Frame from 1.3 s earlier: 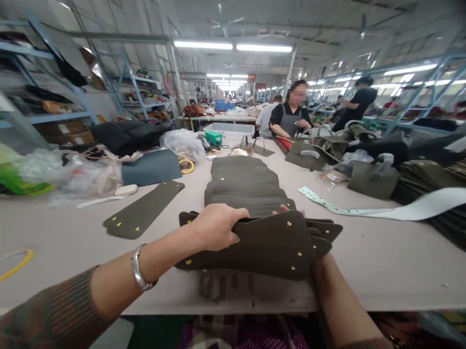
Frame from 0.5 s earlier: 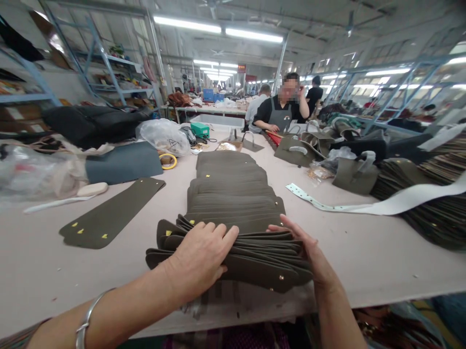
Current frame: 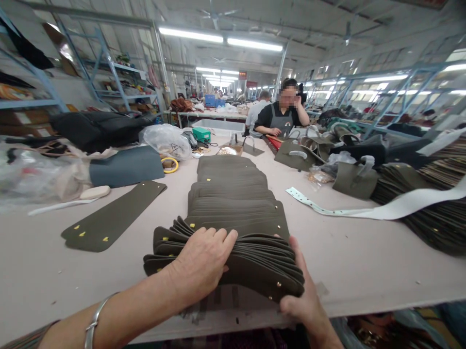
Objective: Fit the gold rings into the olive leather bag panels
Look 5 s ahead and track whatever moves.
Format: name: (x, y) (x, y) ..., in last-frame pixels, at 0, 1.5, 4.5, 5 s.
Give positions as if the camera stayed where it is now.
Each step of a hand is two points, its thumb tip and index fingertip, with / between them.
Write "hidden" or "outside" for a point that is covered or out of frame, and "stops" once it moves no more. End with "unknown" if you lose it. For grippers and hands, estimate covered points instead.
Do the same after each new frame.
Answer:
thick stack of olive leather panels: (229, 260) (227, 242) (234, 211) (234, 211)
thin bunch of olive leather panels: (115, 215) (115, 215) (82, 214) (235, 269)
left hand: (226, 267)/(236, 240) (235, 279)/(238, 269) (93, 202)/(97, 187) (201, 236)/(220, 227)
right hand: (286, 292)/(292, 237) (252, 274)/(244, 270) (239, 248)/(235, 242) unknown

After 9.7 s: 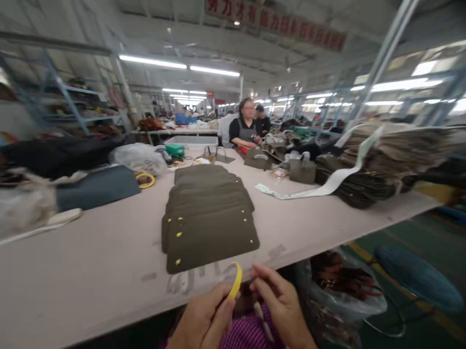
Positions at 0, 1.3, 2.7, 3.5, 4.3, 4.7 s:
thin yellow tape roll: hidden (225, 268) (219, 248) (218, 247) (216, 251) (218, 252)
right hand: (252, 283)/(244, 272) (249, 276)/(245, 280) (245, 242)/(246, 242) (247, 241)/(248, 245) (236, 254)/(231, 259) (241, 252)/(236, 255)

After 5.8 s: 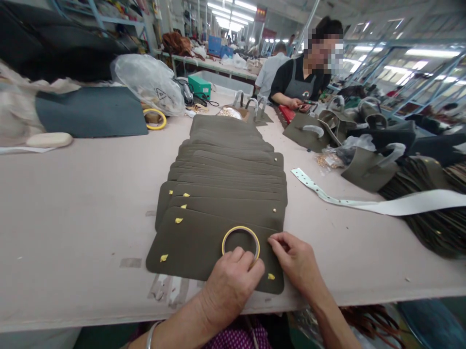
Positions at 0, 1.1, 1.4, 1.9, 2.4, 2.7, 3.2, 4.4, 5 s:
thin bunch of olive leather panels: (216, 249) (213, 254) (213, 259) (211, 254) (211, 254) (211, 254) (211, 254) (211, 268) (212, 273)
thin yellow tape roll: (241, 246) (238, 246) (241, 259) (241, 266) (244, 254) (246, 242) (243, 240) (232, 245) (244, 260)
left hand: (258, 270)/(256, 272) (255, 271)/(256, 272) (255, 280)/(267, 267) (262, 291)/(267, 264) unknown
right hand: (273, 239)/(270, 244) (271, 257)/(269, 261) (272, 259)/(267, 261) (269, 285)/(261, 286) (278, 272)/(272, 273) (291, 247)/(287, 253) (276, 237)/(272, 237) (278, 255)/(275, 260) (269, 278)/(263, 283)

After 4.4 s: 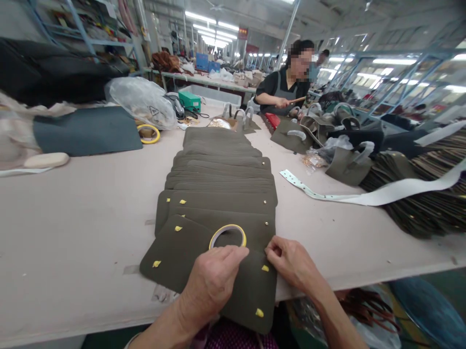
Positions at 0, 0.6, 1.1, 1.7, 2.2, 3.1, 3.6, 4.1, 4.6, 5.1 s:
thin bunch of olive leather panels: (211, 269) (211, 272) (211, 272) (211, 272) (211, 272) (214, 281) (212, 288) stops
thin yellow tape roll: (228, 242) (239, 254) (248, 241) (244, 230) (242, 229) (240, 235) (243, 242) (250, 237) (243, 227) (240, 229)
left hand: (241, 261)/(252, 254) (253, 270)/(260, 259) (266, 257)/(266, 265) (259, 248)/(258, 251) (257, 247)/(257, 250) (255, 248)/(261, 240) (256, 258)/(262, 246) (264, 250)/(264, 257) (257, 248)/(256, 250) (255, 247)/(254, 249)
right hand: (272, 250)/(269, 255) (263, 268)/(257, 273) (269, 243)/(268, 251) (268, 224)/(266, 228) (272, 229)/(269, 231) (269, 252)/(265, 254) (266, 255)/(259, 259) (269, 238)/(269, 246) (268, 231)/(266, 237) (271, 234)/(269, 238)

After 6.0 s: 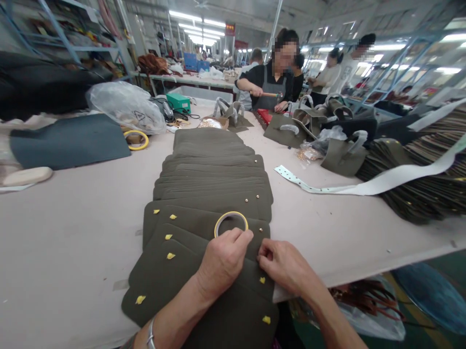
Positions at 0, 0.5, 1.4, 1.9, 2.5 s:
thin yellow tape roll: (232, 228) (238, 242) (242, 233) stops
left hand: (247, 241)/(252, 239) (255, 254)/(258, 230) (254, 246)/(255, 253) (254, 252)/(254, 255) (251, 250)/(254, 252)
right hand: (266, 257)/(263, 260) (264, 253)/(256, 247) (262, 229)/(264, 235) (259, 227)/(258, 233) (262, 230)/(259, 232)

